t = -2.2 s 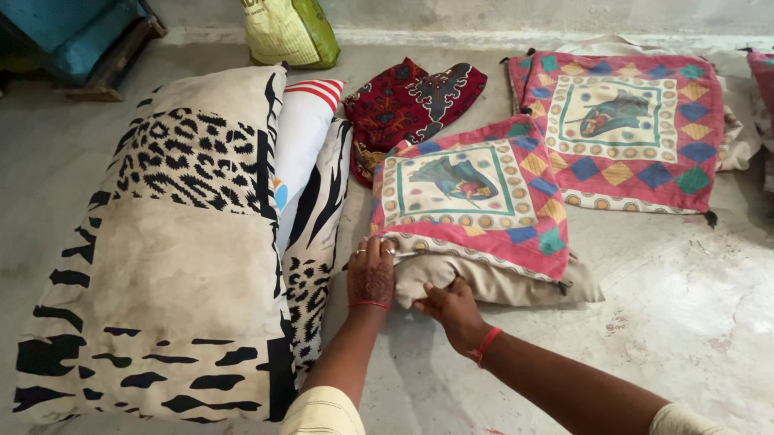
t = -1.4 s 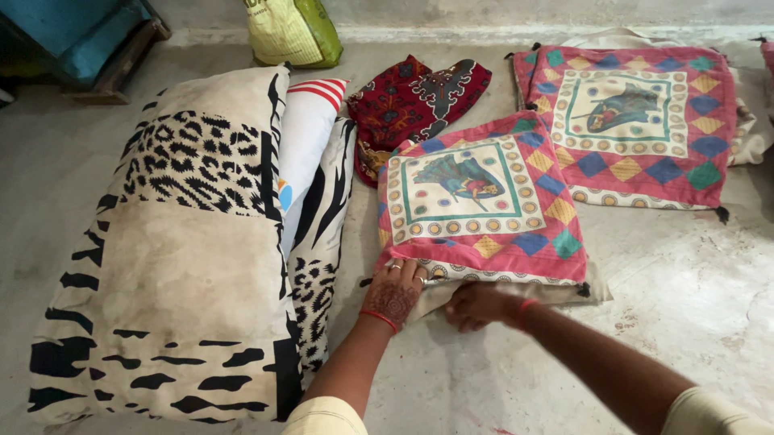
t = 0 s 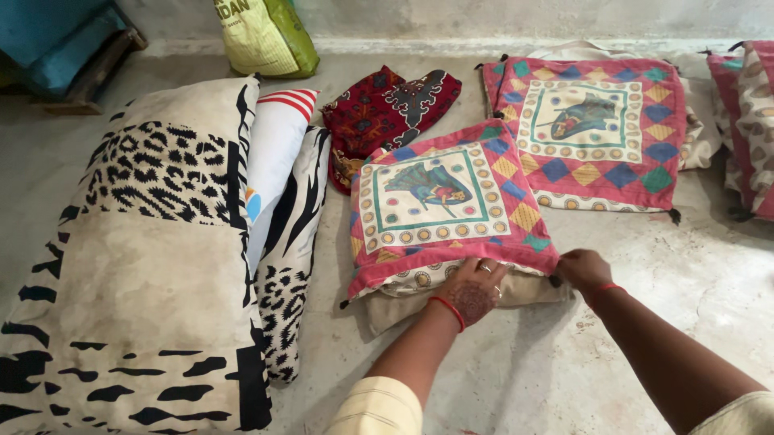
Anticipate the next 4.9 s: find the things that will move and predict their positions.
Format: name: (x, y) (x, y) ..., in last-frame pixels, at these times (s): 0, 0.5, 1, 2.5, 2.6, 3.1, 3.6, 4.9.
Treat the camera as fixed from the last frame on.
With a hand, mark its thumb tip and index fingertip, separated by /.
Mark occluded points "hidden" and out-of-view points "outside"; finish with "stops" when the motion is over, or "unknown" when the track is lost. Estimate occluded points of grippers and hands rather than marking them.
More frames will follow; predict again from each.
green and beige cushion: (502, 292) (490, 284) (442, 289) (449, 293) (449, 295) (518, 283) (484, 295) (505, 293)
left hand: (489, 293)/(487, 281) (486, 249)/(483, 225) (515, 248)/(510, 240) (507, 307)/(523, 287) (505, 307)/(518, 288) (500, 302)/(509, 293) (410, 242)/(381, 228) (383, 242)/(384, 254)
right hand: (555, 263)/(558, 265) (551, 261)/(547, 259) (543, 271)/(545, 251) (551, 246)/(546, 249) (555, 246)/(551, 250) (561, 247)/(551, 246) (565, 229)/(555, 241) (405, 322)/(401, 249)

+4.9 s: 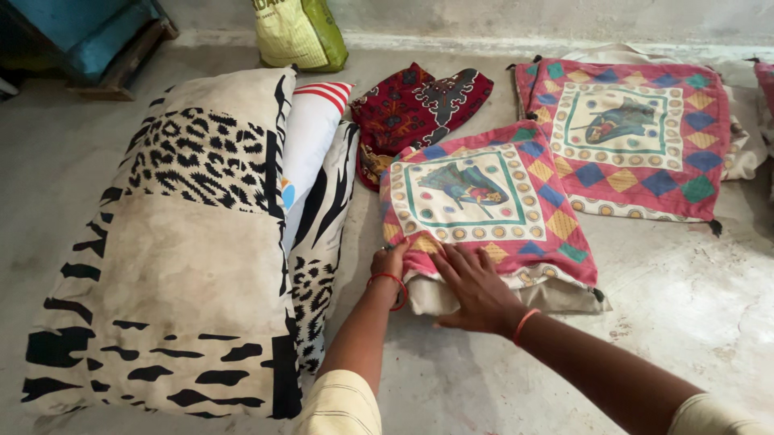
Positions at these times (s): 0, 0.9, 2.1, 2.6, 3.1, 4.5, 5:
pink patterned cushion cover with dotted cream back: (479, 203) (454, 158) (480, 254) (472, 260) (478, 236) (486, 227) (484, 232)
green and beige cushion: (532, 296) (508, 215) (573, 304) (568, 328) (518, 330) (507, 314) (505, 327)
left hand: (406, 239)/(406, 251) (392, 229)/(402, 244) (429, 227)/(392, 218) (379, 269)/(374, 300) (373, 236)/(373, 241) (405, 220)/(419, 241) (402, 238)/(412, 259)
right hand: (432, 320)/(430, 247) (521, 158)/(509, 134) (613, 236)/(610, 238) (560, 228)/(586, 201) (593, 246)/(602, 276) (592, 242)/(587, 253) (578, 226)/(597, 227)

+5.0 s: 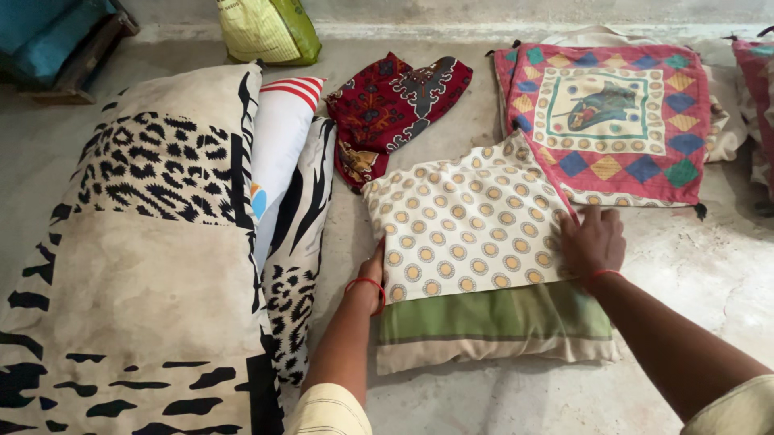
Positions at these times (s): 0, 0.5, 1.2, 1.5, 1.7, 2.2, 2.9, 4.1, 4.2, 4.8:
pink patterned cushion cover with dotted cream back: (469, 227) (466, 223) (477, 219) (476, 223) (471, 232) (468, 226) (453, 185) (453, 189) (458, 185) (451, 232)
green and beige cushion: (493, 324) (493, 321) (497, 317) (494, 323) (487, 335) (482, 328) (512, 234) hidden hidden hidden
left hand: (385, 237)/(398, 257) (382, 231)/(393, 246) (393, 219)/(397, 232) (394, 223)/(378, 232) (377, 249)/(363, 258) (394, 235)/(390, 248) (433, 109)/(431, 123) (389, 168)/(377, 140) (372, 153)/(369, 139) (377, 134)/(365, 139)
right hand: (564, 217)/(582, 217) (540, 218)/(560, 232) (564, 224)/(578, 225) (565, 231)/(585, 238) (548, 233)/(574, 234) (541, 233)/(564, 233) (453, 89)/(463, 96) (546, 107)/(535, 101) (544, 106)/(535, 95) (534, 103)/(540, 103)

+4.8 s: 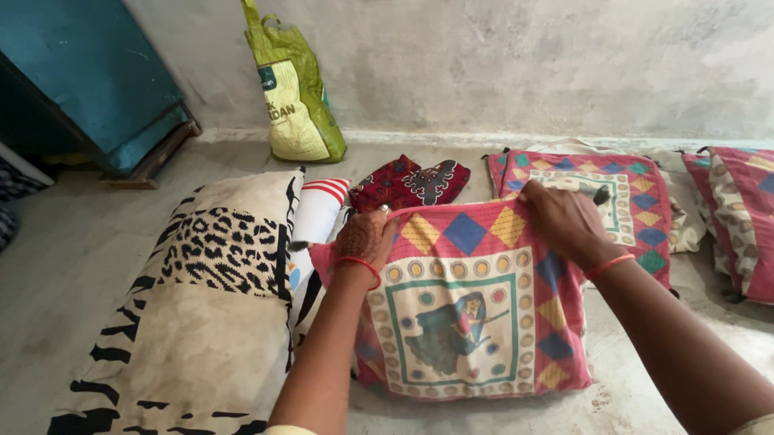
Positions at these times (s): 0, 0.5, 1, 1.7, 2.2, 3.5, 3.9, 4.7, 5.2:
pink patterned cushion cover with dotted cream back: (460, 302) (490, 230) (453, 298) (454, 299) (465, 298) (494, 283) (483, 267) (484, 263) (485, 269)
green and beige cushion: hidden hidden (548, 368) (545, 363) (527, 380) (510, 379) (506, 353) (507, 350) (543, 351)
left hand: (397, 218)/(387, 221) (413, 210)/(409, 197) (389, 316)/(374, 315) (439, 349)/(425, 363) (430, 326)/(408, 333) (436, 288)/(410, 278) (434, 329)/(421, 303) (455, 334)/(443, 312) (523, 384)/(546, 347)
right hand: (524, 198)/(530, 197) (547, 209)/(534, 203) (468, 341)/(465, 340) (557, 308)/(572, 267) (569, 327)/(572, 325) (560, 276)/(566, 259) (565, 296)/(566, 279) (521, 317)/(523, 313) (584, 315)/(584, 314)

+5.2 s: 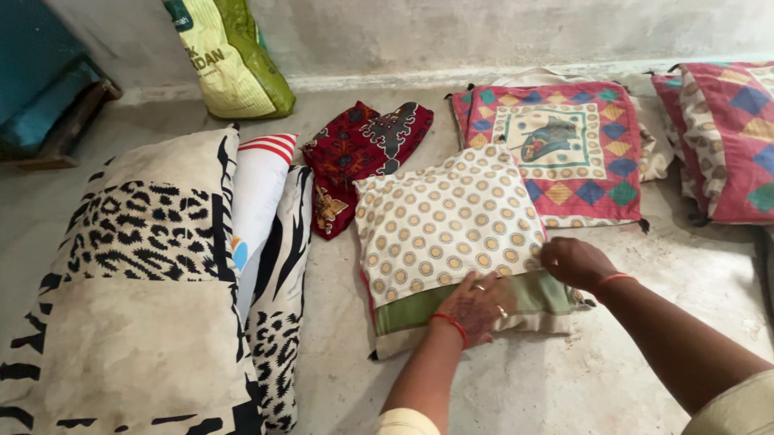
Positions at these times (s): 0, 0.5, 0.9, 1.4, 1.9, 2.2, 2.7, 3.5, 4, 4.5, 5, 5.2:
green and beige cushion: (508, 304) (453, 304) (501, 286) (500, 284) (462, 299) (458, 299) (438, 304) (454, 300) (460, 303) (448, 304) (439, 309) (435, 309)
left hand: (490, 339)/(511, 300) (516, 300)/(517, 256) (490, 276)/(493, 252) (485, 278)/(491, 258) (522, 328)/(522, 320) (518, 320)/(538, 307) (507, 306)/(526, 280) (527, 301)/(538, 282) (547, 311)/(543, 280) (521, 272)/(523, 259) (500, 261)/(497, 253) (507, 263)/(498, 256)
right hand: (547, 264)/(548, 263) (570, 286)/(552, 282) (575, 274)/(547, 265) (558, 287)/(547, 274) (567, 283)/(559, 271) (562, 281)/(556, 266) (557, 284)/(555, 270) (574, 291)/(549, 285) (578, 292)/(544, 277) (568, 303)/(548, 293) (559, 297)/(543, 292) (559, 291)/(551, 290)

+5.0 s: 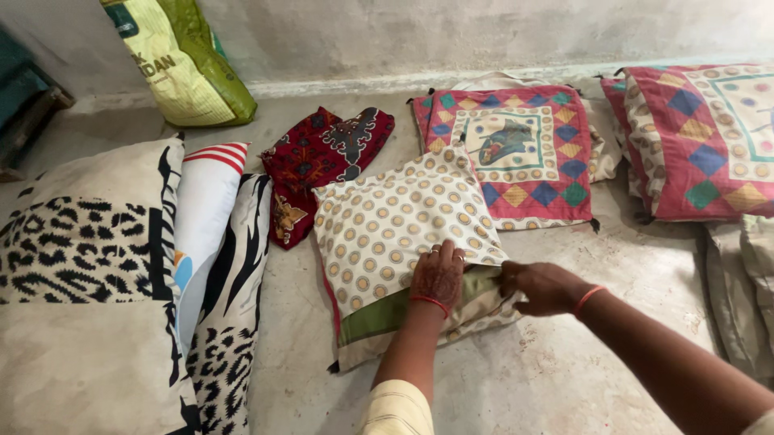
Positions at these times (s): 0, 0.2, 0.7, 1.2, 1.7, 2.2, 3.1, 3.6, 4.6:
pink patterned cushion cover with dotted cream back: (405, 227) (411, 227) (412, 226) (414, 228) (409, 231) (417, 236) stops
green and beige cushion: (399, 314) (395, 315) (403, 311) (409, 312) (403, 315) (400, 318) (439, 309) (422, 312) (419, 277)
left hand: (459, 264)/(457, 256) (465, 267)/(457, 259) (477, 322)/(492, 291) (486, 310)/(488, 297) (480, 301)/(481, 290) (467, 330)/(478, 324) (419, 335)/(442, 324) (360, 352)/(364, 339) (363, 327)/(364, 325)
right hand: (516, 300)/(502, 295) (517, 293)/(510, 293) (520, 306)/(504, 301) (503, 277)/(502, 277) (513, 273)/(518, 267) (514, 302)/(510, 297) (501, 322)/(502, 319) (420, 367)/(398, 351) (400, 306)/(379, 292)

